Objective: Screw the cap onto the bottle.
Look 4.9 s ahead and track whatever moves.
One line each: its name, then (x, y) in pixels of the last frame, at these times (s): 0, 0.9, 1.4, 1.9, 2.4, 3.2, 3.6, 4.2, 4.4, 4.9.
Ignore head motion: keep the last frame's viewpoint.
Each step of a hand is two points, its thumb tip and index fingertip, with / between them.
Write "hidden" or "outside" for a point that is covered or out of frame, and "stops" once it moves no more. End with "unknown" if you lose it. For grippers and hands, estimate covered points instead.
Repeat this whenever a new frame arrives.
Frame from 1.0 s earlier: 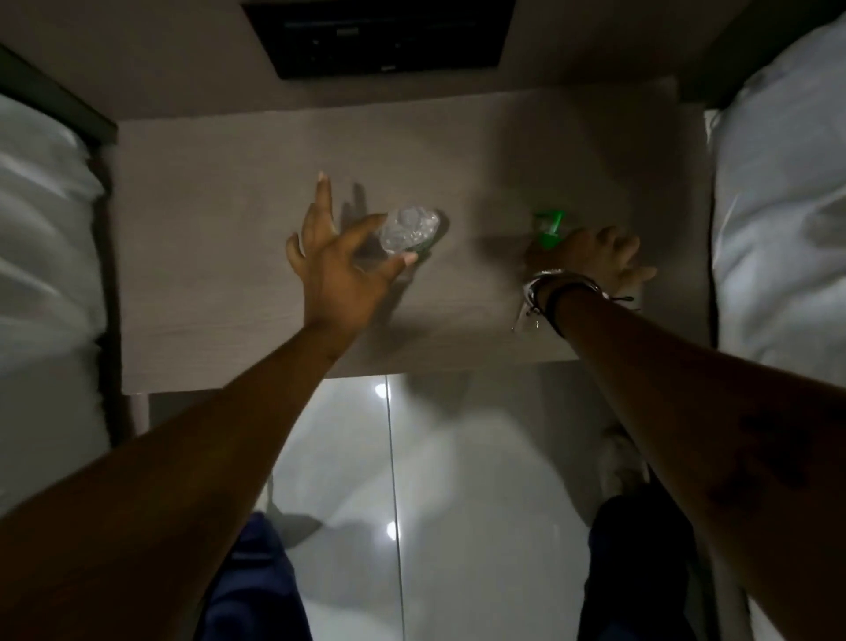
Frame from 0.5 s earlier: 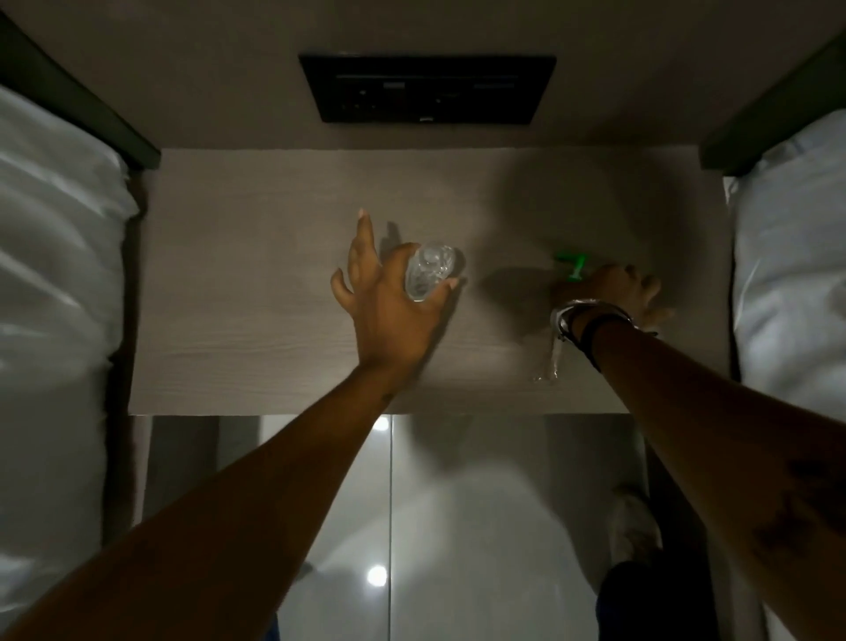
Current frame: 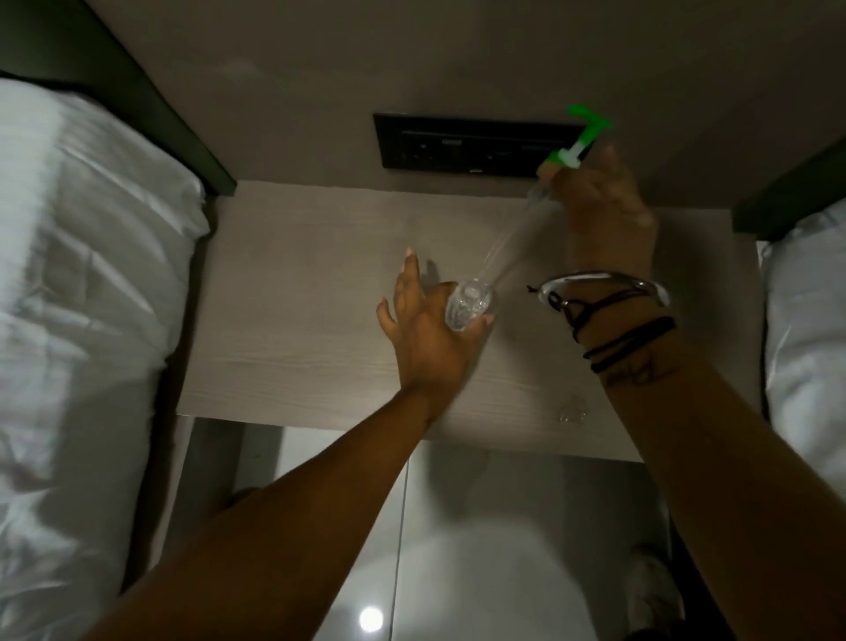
small clear plastic bottle: (468, 304) (460, 311) (454, 317) (458, 312) stops
green pump cap with tube: (575, 145) (474, 283) (478, 279) (479, 282) (479, 283) (479, 278) (483, 278) (479, 279) (482, 280) (478, 286)
right hand: (546, 165)/(554, 150) (461, 307)/(467, 265) (438, 304)/(478, 270) (458, 307)/(478, 252) (458, 301)/(467, 262) (460, 305)/(469, 275) (468, 304)/(473, 270) (448, 309)/(476, 260) (463, 302)/(477, 271) (439, 311)/(479, 273)

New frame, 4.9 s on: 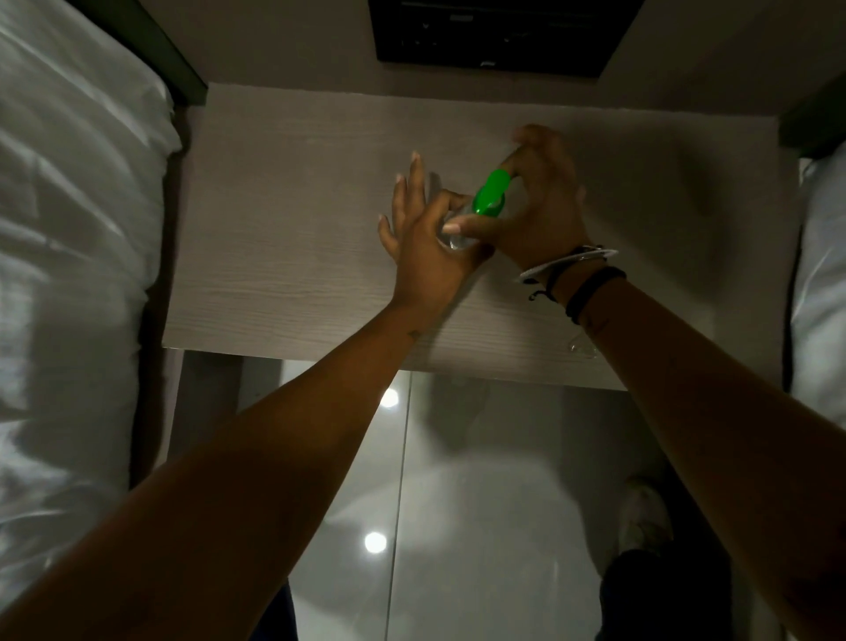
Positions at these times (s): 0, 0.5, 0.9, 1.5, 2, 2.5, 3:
left hand: (501, 238)/(473, 220) (491, 239)/(477, 210) (495, 241)/(485, 210) (486, 237)/(488, 203) (485, 237)/(475, 188) (493, 242)/(486, 203) (494, 244)/(489, 205)
right hand: (445, 225)/(491, 182) (452, 217)/(495, 171) (455, 215)/(495, 175) (454, 228)/(491, 176) (466, 220)/(492, 175) (483, 218)/(494, 181) (473, 220)/(519, 158)

